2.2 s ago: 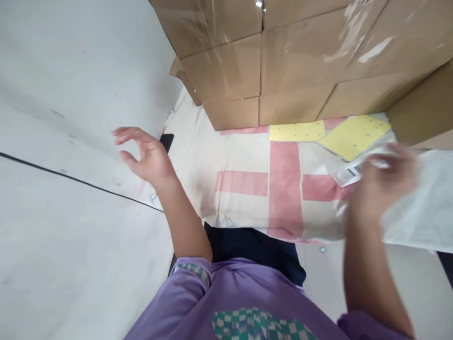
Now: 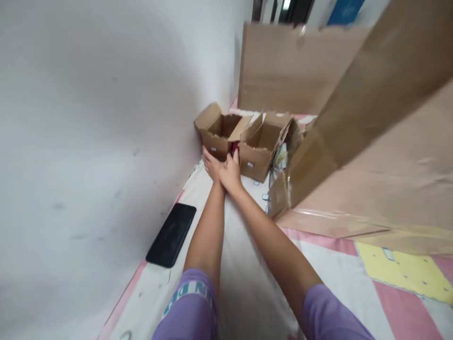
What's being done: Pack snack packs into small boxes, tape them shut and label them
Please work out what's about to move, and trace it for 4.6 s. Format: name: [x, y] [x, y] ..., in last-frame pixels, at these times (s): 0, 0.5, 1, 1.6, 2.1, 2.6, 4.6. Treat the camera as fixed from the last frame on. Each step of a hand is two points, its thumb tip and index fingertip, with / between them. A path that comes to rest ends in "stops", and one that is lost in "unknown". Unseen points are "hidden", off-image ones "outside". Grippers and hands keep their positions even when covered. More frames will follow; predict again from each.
small cardboard box with taped flaps: [222, 133] [222, 131] [220, 133] [215, 133] [218, 137] [216, 137] outside
pink snack pack: [234, 148] [240, 143] [239, 143] [238, 142] [243, 144] [241, 146] outside
left hand: [229, 156]/[205, 147] [221, 155]/[205, 148] [220, 155]/[205, 147] [224, 153]/[194, 147] [227, 159]/[199, 152] [224, 163]/[198, 153] outside/[362, 313]
right hand: [218, 163]/[224, 149] [226, 154]/[232, 148] unknown

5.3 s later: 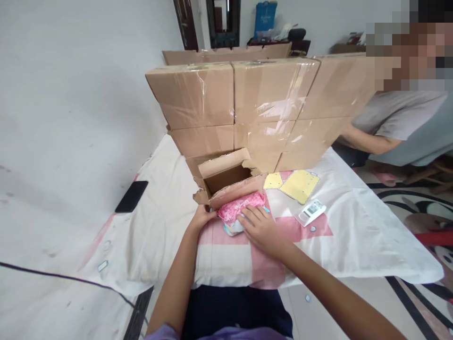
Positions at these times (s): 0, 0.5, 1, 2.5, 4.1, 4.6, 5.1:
small cardboard box with taped flaps: [229, 181] [230, 180] [233, 183] [233, 183] [231, 183] [237, 188] [244, 206]
pink snack pack: [241, 212] [241, 215] [237, 222] [235, 225] [234, 226] [239, 242] [213, 186]
left hand: [222, 211]/[216, 192] [222, 211]/[217, 192] [222, 213]/[218, 194] [222, 215]/[213, 191] [221, 214]/[214, 192] [222, 218]/[217, 197] [222, 225]/[221, 199]
right hand: [245, 224]/[238, 217] [247, 225]/[238, 219] [247, 227]/[238, 215] [243, 225]/[235, 208] [249, 226]/[233, 213] [263, 255]/[246, 234] [237, 200]/[220, 174]

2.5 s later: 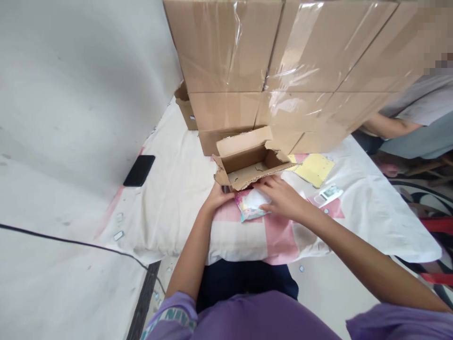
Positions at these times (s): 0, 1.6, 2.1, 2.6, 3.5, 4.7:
small cardboard box with taped flaps: [250, 162] [247, 162] [254, 168] [262, 187] [263, 181] [261, 179]
pink snack pack: [253, 204] [251, 205] [263, 220] [245, 160] hidden [262, 175]
left hand: [239, 193]/[227, 169] [237, 193]/[228, 170] [239, 197]/[233, 176] [240, 203]/[237, 179] [242, 205]/[238, 178] [234, 181]/[227, 154]
right hand: [261, 205]/[253, 188] [267, 205]/[250, 192] [290, 233]/[272, 213] [272, 176]/[256, 147] unknown

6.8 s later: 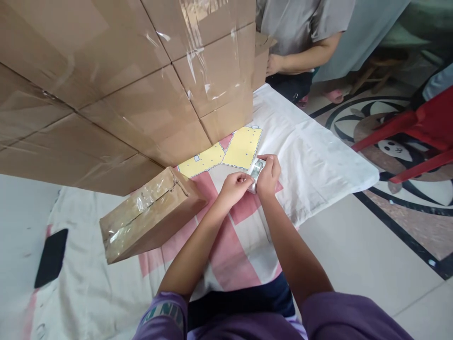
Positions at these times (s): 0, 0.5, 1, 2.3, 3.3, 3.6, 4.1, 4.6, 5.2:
small cardboard box with taped flaps: [151, 215] [151, 215] [151, 215] [151, 215] [150, 213] [156, 207] [158, 207] [151, 210] [148, 214]
left hand: [252, 179]/[253, 182] [250, 173]/[241, 183] [248, 189]/[244, 199] [187, 243]/[191, 245] [152, 230]/[142, 214] [162, 224]/[156, 205] [160, 223]/[160, 205] [168, 215]/[168, 199] [170, 215]/[168, 194]
right hand: [272, 157]/[260, 159] [276, 157]/[264, 158] [274, 156]/[264, 158] [189, 234]/[186, 234] [141, 202]/[151, 204] [148, 199]/[159, 198] [160, 193]/[162, 185] [176, 157]/[176, 161] [255, 130]/[253, 129]

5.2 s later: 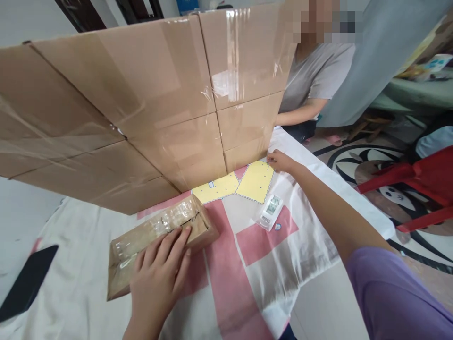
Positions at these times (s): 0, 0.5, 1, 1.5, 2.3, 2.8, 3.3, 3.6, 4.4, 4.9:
small cardboard box with taped flaps: [161, 244] [152, 247] [152, 250] [149, 255] [147, 262] [151, 259] [152, 259] [153, 255] stops
small white label sticker: [268, 157] [235, 204] [204, 242] hidden hidden hidden hidden hidden hidden hidden
left hand: [186, 249]/[190, 225] [158, 272]/[168, 254] [162, 274]/[168, 259] [200, 265]/[175, 272] [195, 263]/[171, 281] unknown
right hand: [269, 165]/[268, 164] [236, 202]/[238, 202] [199, 248]/[206, 243] [199, 252]/[205, 246] [201, 260]/[211, 244] [200, 270]/[194, 241] [199, 267]/[193, 239] [197, 264]/[193, 237] stops

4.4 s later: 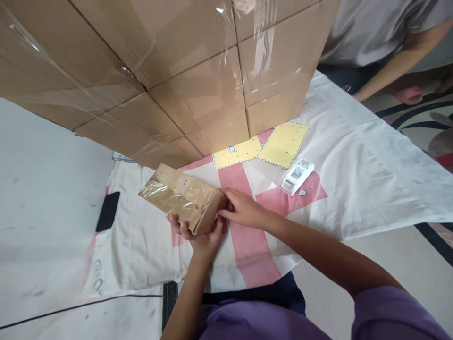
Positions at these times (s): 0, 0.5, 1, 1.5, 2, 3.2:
small cardboard box with taped flaps: [183, 198] [181, 197] [177, 198] [264, 184] [406, 117] [314, 90]
left hand: [220, 216]/[184, 221] [218, 215]/[185, 219] [219, 216]/[188, 222] [279, 216]/[255, 229] [382, 157]/[411, 118] [160, 188]/[163, 191]
right hand: [219, 212]/[214, 193] [218, 214]/[214, 193] [215, 213]/[217, 196] [292, 213]/[302, 201] [389, 154]/[394, 160] [267, 116]/[275, 122]

